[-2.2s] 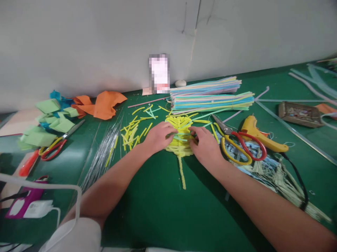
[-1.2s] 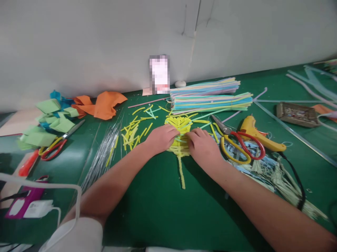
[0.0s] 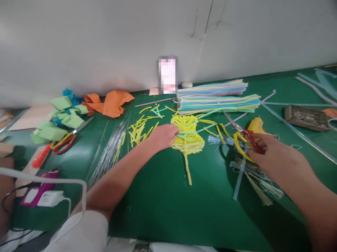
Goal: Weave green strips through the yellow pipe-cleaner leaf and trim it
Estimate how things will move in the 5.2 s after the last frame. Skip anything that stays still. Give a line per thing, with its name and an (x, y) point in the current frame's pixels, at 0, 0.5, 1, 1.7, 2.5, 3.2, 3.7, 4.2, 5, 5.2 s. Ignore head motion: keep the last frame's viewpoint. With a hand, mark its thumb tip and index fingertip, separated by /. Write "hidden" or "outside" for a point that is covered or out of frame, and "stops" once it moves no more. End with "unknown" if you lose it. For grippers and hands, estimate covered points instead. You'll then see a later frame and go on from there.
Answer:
scissors with red and yellow handles: (244, 136) (247, 138) (253, 142) (193, 129) (193, 130) (193, 130) (200, 140) stops
light green pipe-cleaner strip: (190, 133) (189, 133) (190, 133) (185, 135) (185, 136) (182, 134) (182, 134) (182, 133) stops
left hand: (173, 135)/(176, 136) (174, 136)/(177, 137) (173, 137)/(175, 138) (176, 138)/(177, 138) (178, 138)/(177, 138) (174, 129)/(173, 131) (173, 129)/(171, 130) stops

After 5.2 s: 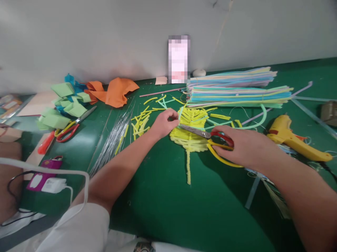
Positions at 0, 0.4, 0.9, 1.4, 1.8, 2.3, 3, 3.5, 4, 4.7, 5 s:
yellow pipe-cleaner leaf: (191, 133) (191, 133) (191, 133) (191, 133) (191, 133) (191, 133) (191, 133) (191, 133) (192, 132) (195, 127) (190, 126)
scissors with red and yellow handles: (212, 139) (208, 139) (204, 140) (204, 139) (204, 140) (203, 139) (238, 119) (244, 118) (257, 121) stops
short light green pipe-cleaner offcut: (181, 113) (183, 114) (184, 116) (183, 115) (183, 114) (183, 112) (174, 116) hidden hidden hidden hidden
left hand: (179, 122)/(176, 121) (179, 122)/(175, 123) (180, 124)/(176, 125) (180, 123)/(176, 124) (180, 123)/(175, 125) (179, 122)/(175, 123) (177, 118)/(175, 115) (188, 128)/(181, 117) (185, 126)/(180, 118) (183, 105)/(187, 112) (191, 130)/(194, 118)
right hand: (213, 146)/(213, 135) (209, 146)/(209, 134) (206, 144)/(205, 135) (205, 145)/(203, 134) (206, 145)/(204, 133) (205, 144)/(204, 135) (234, 122)/(241, 118) (241, 120)/(248, 118) (205, 138)/(212, 139) (206, 148)/(197, 135) (196, 161)/(184, 139)

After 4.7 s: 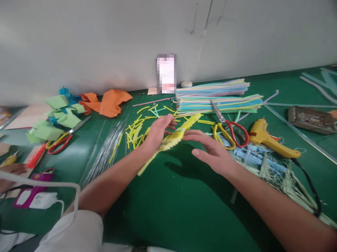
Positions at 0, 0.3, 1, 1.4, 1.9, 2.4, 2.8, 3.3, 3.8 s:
yellow pipe-cleaner leaf: (176, 134) (172, 134) (187, 130) (194, 129) (193, 132) (196, 132) (191, 134) (191, 138) (187, 131)
light green pipe-cleaner strip: hidden hidden (181, 120) (185, 122) (182, 126) (181, 129) (179, 128) (179, 129) (176, 126)
left hand: (171, 114)/(176, 120) (179, 136)/(181, 125) (175, 123)/(178, 112) (180, 128)/(177, 114) (185, 130)/(179, 121) (185, 131)/(183, 130) (184, 131)/(180, 132) (186, 134)/(182, 135) (180, 127)/(177, 128)
right hand: (191, 152)/(184, 141) (184, 164)/(173, 145) (196, 135)/(191, 131) (201, 132)/(196, 128) (193, 137)/(193, 132) (201, 134)/(209, 122) (197, 134)/(213, 123) (204, 132)/(205, 134) (209, 126)/(210, 122)

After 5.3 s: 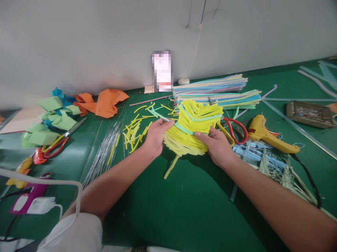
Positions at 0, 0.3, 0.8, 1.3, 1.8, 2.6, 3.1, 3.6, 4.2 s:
yellow pipe-cleaner leaf: (190, 131) (190, 132) (171, 127) (188, 138) (187, 137) stops
light green pipe-cleaner strip: (176, 125) (182, 129) (157, 110) (207, 129) (204, 130) (205, 135) (204, 131) stops
left hand: (175, 121)/(173, 123) (179, 123)/(183, 128) (168, 114)/(163, 116) (186, 136)/(188, 135) (185, 139)/(190, 137) (185, 142)/(191, 140) (186, 141)/(190, 140) (186, 142)/(190, 139) (184, 141)/(192, 136)
right hand: (195, 134)/(191, 128) (195, 133)/(191, 128) (199, 137)/(199, 134) (197, 132)/(193, 132) (197, 133)/(195, 135) (201, 140)/(198, 139) (200, 137)/(198, 131) (199, 138)/(197, 133) (199, 137)/(198, 136)

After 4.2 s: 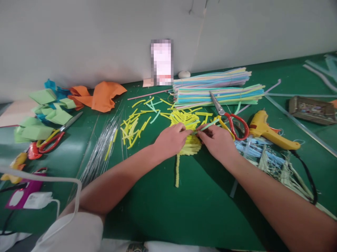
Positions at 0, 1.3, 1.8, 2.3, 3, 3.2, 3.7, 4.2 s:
light green pipe-cleaner strip: (203, 128) (202, 130) (202, 130) (203, 130) (200, 133) (197, 132) stops
left hand: (184, 137)/(192, 132) (191, 133)/(189, 136) stops
right hand: (199, 133)/(197, 132) (198, 137)/(195, 133) (198, 135)/(194, 136) (198, 134)/(195, 135) (196, 134)/(190, 135) (197, 136)/(191, 131) (191, 140)/(195, 142) (196, 137)/(196, 140)

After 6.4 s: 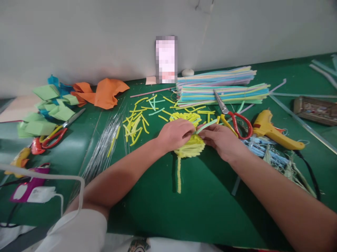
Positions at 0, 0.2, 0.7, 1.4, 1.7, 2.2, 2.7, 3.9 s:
light green pipe-cleaner strip: (204, 126) (207, 132) (203, 119) (204, 130) (203, 123) (201, 128) (198, 132) (184, 134)

